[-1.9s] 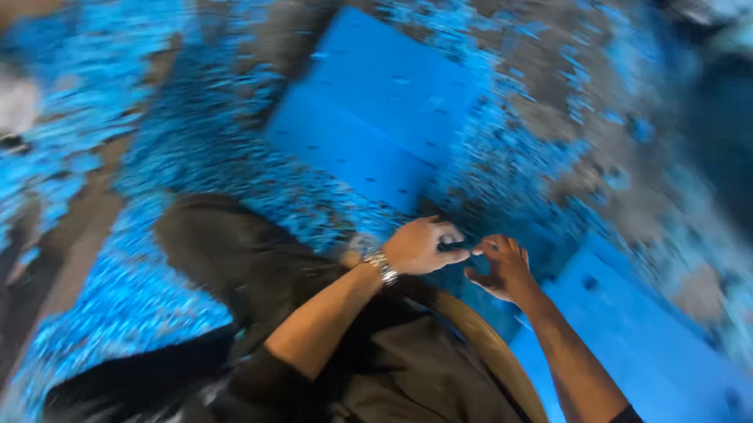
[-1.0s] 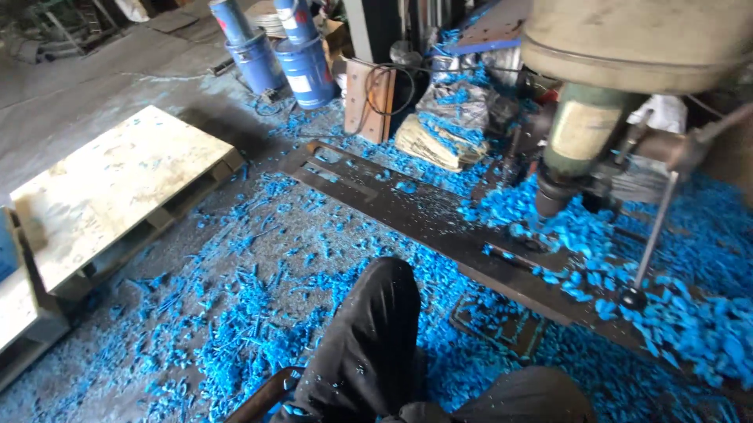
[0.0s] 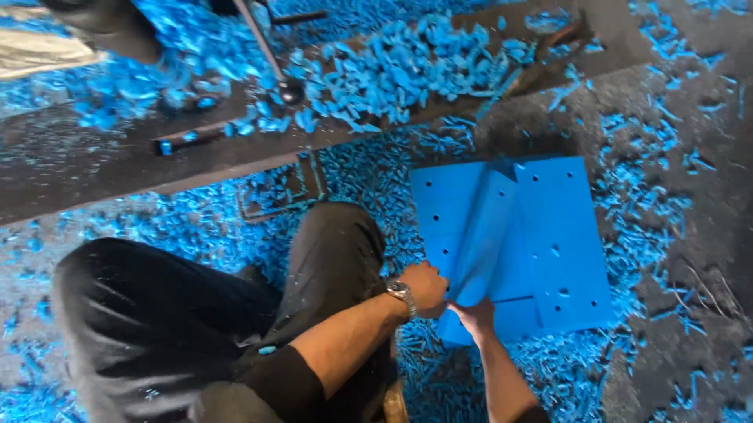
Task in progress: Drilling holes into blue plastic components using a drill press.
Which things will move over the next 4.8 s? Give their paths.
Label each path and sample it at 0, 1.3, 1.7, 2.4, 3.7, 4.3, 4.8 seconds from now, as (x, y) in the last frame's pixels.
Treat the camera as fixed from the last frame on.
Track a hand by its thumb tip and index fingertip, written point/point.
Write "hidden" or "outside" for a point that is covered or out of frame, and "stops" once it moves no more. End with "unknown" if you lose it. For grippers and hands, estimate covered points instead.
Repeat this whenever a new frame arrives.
long blue plastic plank: (482, 239) (359, 223) (290, 285) (264, 271) (270, 295) (247, 292) (140, 269)
left hand: (439, 303)/(435, 287) (245, 300)/(253, 226) (149, 96)/(90, 56) (285, 121)/(249, 84) (323, 77)/(252, 44) (251, 170)/(222, 135) (207, 288)/(133, 193)
right hand: (449, 300)/(485, 294) (331, 274)/(344, 236) (323, 307)/(329, 284) (297, 311)/(306, 285) (316, 321)/(315, 298) (298, 319)/(303, 300) (265, 328)/(267, 313)

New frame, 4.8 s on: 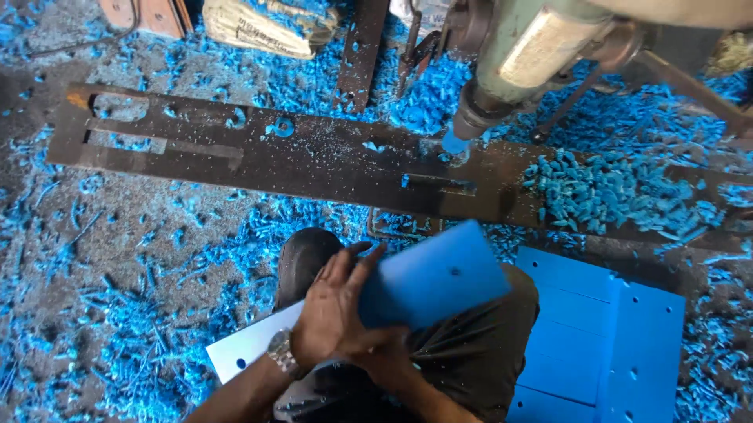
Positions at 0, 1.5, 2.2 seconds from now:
long blue plastic plank: (365, 303) (352, 242) (376, 220)
drill press feed lever: (567, 103) (599, 128) (595, 127)
left hand: (397, 337)/(384, 243) (418, 240)/(411, 180) (441, 217)/(432, 151)
right hand: (354, 355)/(357, 340) (608, 133)/(571, 147) (602, 141)/(571, 155)

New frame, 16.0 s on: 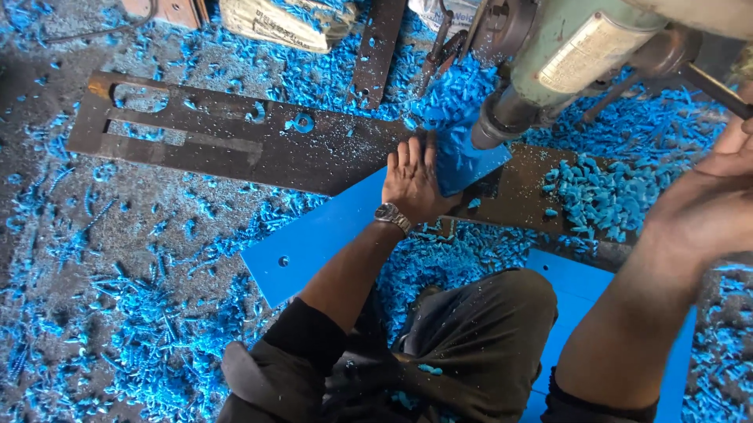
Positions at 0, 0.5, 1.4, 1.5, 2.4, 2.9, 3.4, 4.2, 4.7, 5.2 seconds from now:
long blue plastic plank: (376, 214) (375, 213) (372, 215) (374, 214) (373, 212) (377, 212) (379, 216) (350, 277) stops
drill press feed lever: hidden (711, 93) (697, 95) (695, 95) (692, 89) (696, 69) (620, 137) (620, 192) stops
left hand: (460, 199)/(426, 131) (460, 199)/(427, 129) (462, 198)/(426, 130) (461, 200)/(426, 131) (462, 196)/(426, 129) (463, 199)/(428, 129) (463, 198)/(428, 129) (426, 280)/(403, 203) stops

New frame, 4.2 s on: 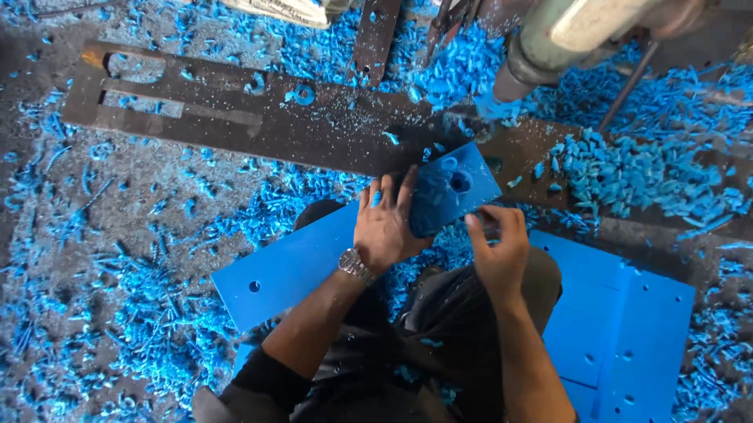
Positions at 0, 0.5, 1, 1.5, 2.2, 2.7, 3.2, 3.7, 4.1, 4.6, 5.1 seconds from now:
long blue plastic plank: (356, 237) (358, 232) (356, 233) (353, 233) (357, 234) (365, 241) (361, 241) (322, 263) (472, 258) (582, 288) (609, 292)
small dark metal bolt: hidden hidden (473, 181) (483, 199) (489, 153) hidden hidden hidden hidden hidden hidden
left hand: (432, 242)/(411, 163) (432, 241)/(414, 163) (429, 246)/(414, 167) (427, 246)/(411, 167) (428, 245)/(411, 167) (422, 321)/(433, 288) (398, 271)/(401, 250) (373, 291)/(386, 238) (439, 201)/(445, 162) (347, 200)/(321, 170) (551, 318)/(557, 238)
right hand: (470, 218)/(482, 212) (490, 198)/(500, 198) (461, 179)/(471, 172) (469, 185)/(473, 185) (479, 162)/(487, 167) (376, 220)/(386, 206) (309, 268)/(321, 220) (369, 278)/(373, 239) (467, 285)/(485, 266) (545, 306)/(566, 296) (676, 391)/(697, 387)

